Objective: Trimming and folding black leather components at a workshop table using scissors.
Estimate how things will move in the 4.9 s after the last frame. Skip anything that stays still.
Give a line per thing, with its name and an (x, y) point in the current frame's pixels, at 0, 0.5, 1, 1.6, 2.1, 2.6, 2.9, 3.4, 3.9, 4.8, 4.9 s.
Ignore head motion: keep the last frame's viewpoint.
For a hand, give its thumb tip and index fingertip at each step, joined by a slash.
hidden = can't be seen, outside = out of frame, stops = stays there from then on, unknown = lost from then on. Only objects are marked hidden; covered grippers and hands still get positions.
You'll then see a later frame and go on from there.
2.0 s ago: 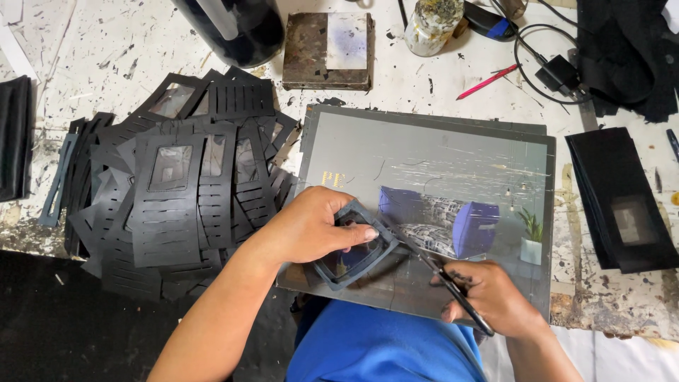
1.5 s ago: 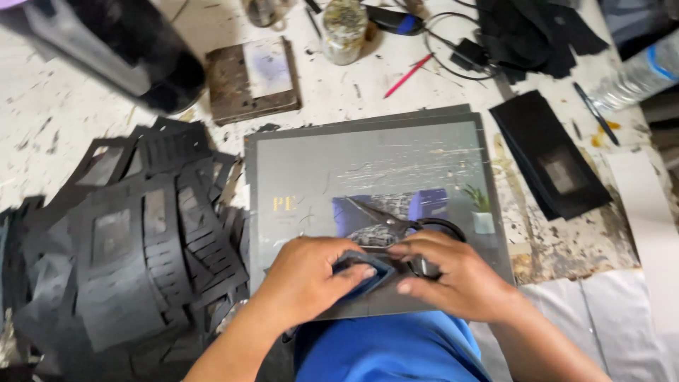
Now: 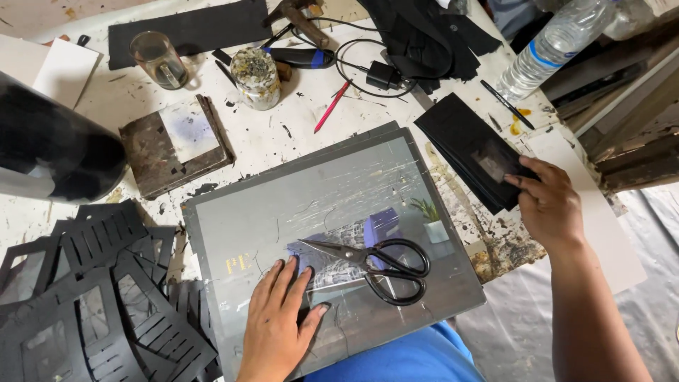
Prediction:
black metal scissors: (365, 259) (365, 259) (365, 259) (355, 244) (357, 213) (366, 216) stops
black leather wallet panel with window: (476, 149) (462, 148) (452, 175) stops
black leather wallet panel with window: (62, 345) (62, 345) (62, 345) outside (103, 321) (290, 285) (273, 348) (304, 340) (327, 339) (304, 355) (303, 355)
left hand: (323, 306)/(308, 269) (320, 304)/(304, 269) (277, 315)/(274, 313) (35, 369)/outside (46, 360)/(30, 346) (249, 280)/(252, 268) (242, 282)/(251, 274) (294, 284)/(309, 268) (287, 286)/(296, 286) (286, 294)/(294, 293) (285, 294)/(292, 293)
right hand: (528, 190)/(510, 177) (462, 186)/(494, 132) (416, 252)/(425, 230) (385, 267)/(394, 246) (367, 241)/(368, 225) (310, 274)/(312, 274) (309, 294)/(302, 284) (300, 274)/(291, 262) (305, 275)/(308, 277) (300, 271)/(296, 274) (300, 275)/(296, 276)

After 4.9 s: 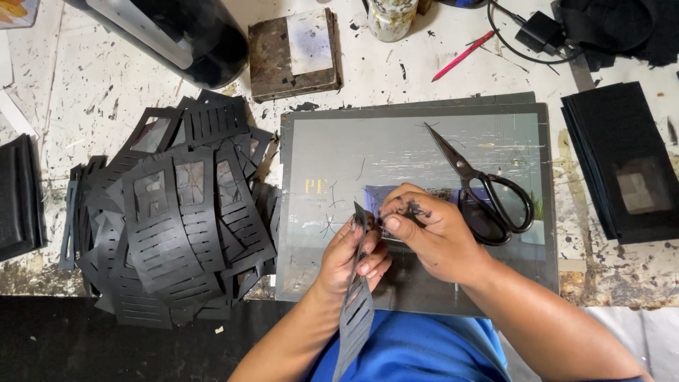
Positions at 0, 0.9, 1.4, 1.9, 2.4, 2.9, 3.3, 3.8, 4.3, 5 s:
black leather wallet panel with window: (358, 286) (390, 292) (392, 290) (394, 290) (393, 286) (392, 285) (391, 272) (381, 238) (376, 237) (352, 282)
left hand: (359, 227)/(366, 229) (374, 223)/(381, 226) (378, 226)/(384, 231) (378, 227)/(386, 231) (368, 223)/(382, 226) (368, 224)/(381, 226) (354, 219)/(370, 222) (319, 208)/(338, 208) (336, 209)/(336, 199) (339, 208)/(347, 203)
right hand: (386, 216)/(380, 216) (390, 226)/(404, 224) (395, 226)/(414, 226) (395, 230)/(417, 225) (399, 227)/(420, 222) (395, 230)/(417, 222) (414, 206)/(420, 197) (408, 197)/(414, 206) (398, 200)/(404, 211) (402, 230)/(400, 222)

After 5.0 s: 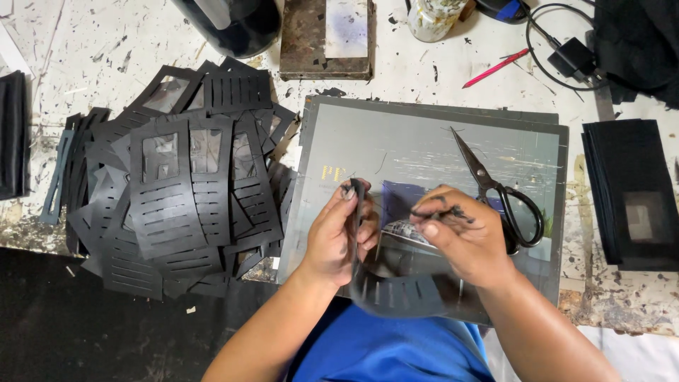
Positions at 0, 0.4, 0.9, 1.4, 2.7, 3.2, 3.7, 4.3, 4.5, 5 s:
black leather wallet panel with window: (362, 271) (367, 259) (375, 275) (380, 278) (381, 273) (360, 266) (375, 277) (378, 272) (382, 275) (389, 283)
left hand: (355, 195)/(363, 191) (370, 207)/(374, 209) (369, 221)/(377, 218) (377, 223)/(382, 223) (374, 219)/(381, 220) (365, 214)/(375, 209) (378, 222)/(385, 224) (378, 220)/(386, 219) (381, 220)/(385, 223) (386, 217)/(385, 225)
right hand: (423, 223)/(420, 215) (404, 221)/(405, 210) (403, 219)/(406, 223) (402, 221)/(401, 215) (407, 216)/(410, 221) (412, 213)/(417, 212) (417, 238)/(424, 241) (403, 225)/(415, 223) (400, 224)/(416, 226) (394, 225)/(417, 229)

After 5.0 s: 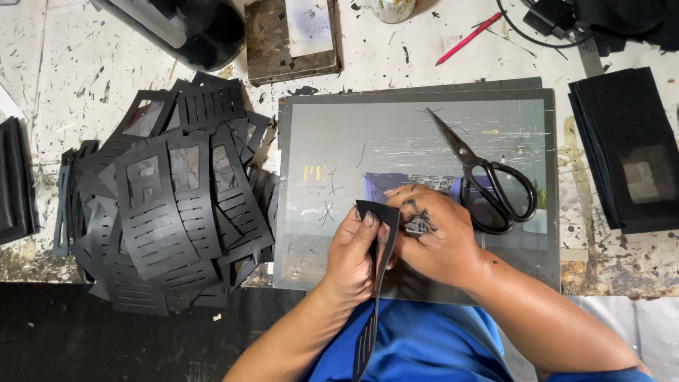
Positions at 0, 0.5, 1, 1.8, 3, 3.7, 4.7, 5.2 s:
black leather wallet panel with window: (380, 279) (383, 282) (385, 283) (381, 282) (383, 277) (366, 268) (355, 255) (357, 261)
left hand: (373, 213)/(375, 220) (375, 210)/(375, 219) (377, 210)/(378, 218) (372, 211)/(372, 220) (362, 217)/(367, 217) (386, 247)/(383, 209) (374, 232)/(362, 235) (381, 239)/(363, 248)
right hand: (376, 221)/(400, 222) (381, 219)/(402, 223) (381, 217)/(402, 222) (391, 213)/(406, 217) (378, 222)/(372, 216) (389, 211)/(397, 217) (420, 197)/(403, 173) (386, 221)/(392, 228)

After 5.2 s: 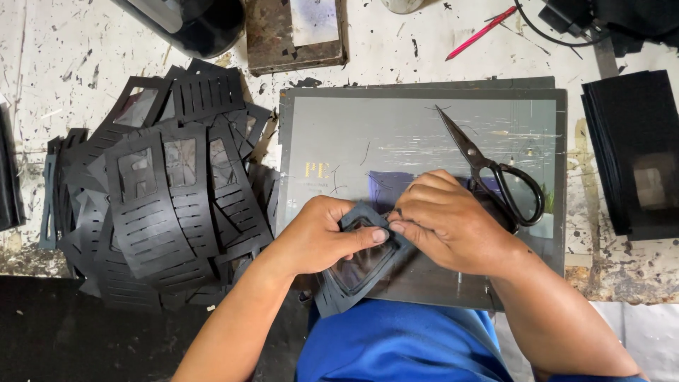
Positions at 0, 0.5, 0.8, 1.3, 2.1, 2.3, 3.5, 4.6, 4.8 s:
black metal scissors: (484, 166) (484, 167) (483, 167) (494, 213) (449, 259) (449, 259) (485, 192) stops
black leather wallet panel with window: (360, 260) (351, 230) (348, 228) (347, 231) (339, 239) (339, 240) (368, 251) outside outside
left hand: (384, 237)/(366, 246) (367, 194)/(360, 206) (362, 192)/(355, 204) (365, 198)/(358, 207) (365, 214)/(357, 221) (366, 218)/(353, 226) (395, 238)/(390, 239) (409, 269)/(410, 206) (418, 284)/(426, 231)
right hand: (392, 220)/(397, 227) (474, 190)/(505, 180) (486, 213)/(515, 193) (474, 241)/(483, 231) (458, 300)/(443, 281) (454, 300)/(443, 282) (459, 250)/(457, 213) outside (655, 193)/outside

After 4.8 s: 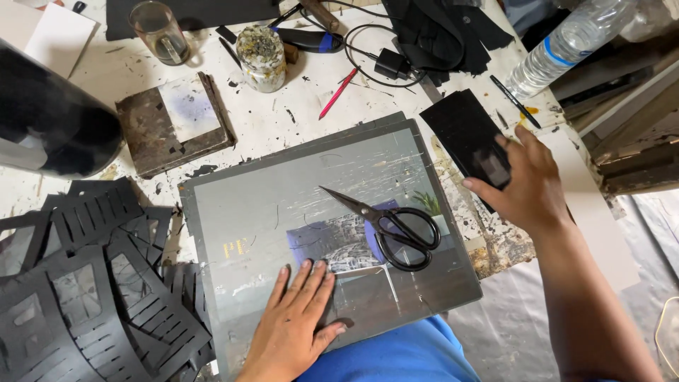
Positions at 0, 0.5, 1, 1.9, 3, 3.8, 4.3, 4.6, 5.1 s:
black metal scissors: (379, 219) (379, 219) (374, 219) (367, 196) stops
black leather wallet panel with window: (474, 146) (444, 166) stops
black leather wallet panel with window: (37, 340) (37, 340) outside (123, 309) (275, 316) (313, 321) (316, 323) (320, 324) (315, 326)
left hand: (345, 326)/(332, 273) (264, 319)/(258, 313) (28, 351)/outside (80, 343)/(83, 327) (271, 256)/(279, 252) (282, 270)/(287, 264) (287, 275)/(290, 270) (289, 270)/(291, 276) (285, 272)/(288, 277)
right hand: (468, 184)/(499, 139) (434, 151)/(456, 140) (391, 243)/(400, 211) (327, 264)/(316, 232) (300, 254)/(294, 224) (298, 257)/(291, 254) (295, 261)/(291, 255) (297, 255)/(300, 260) (294, 260)/(297, 264)

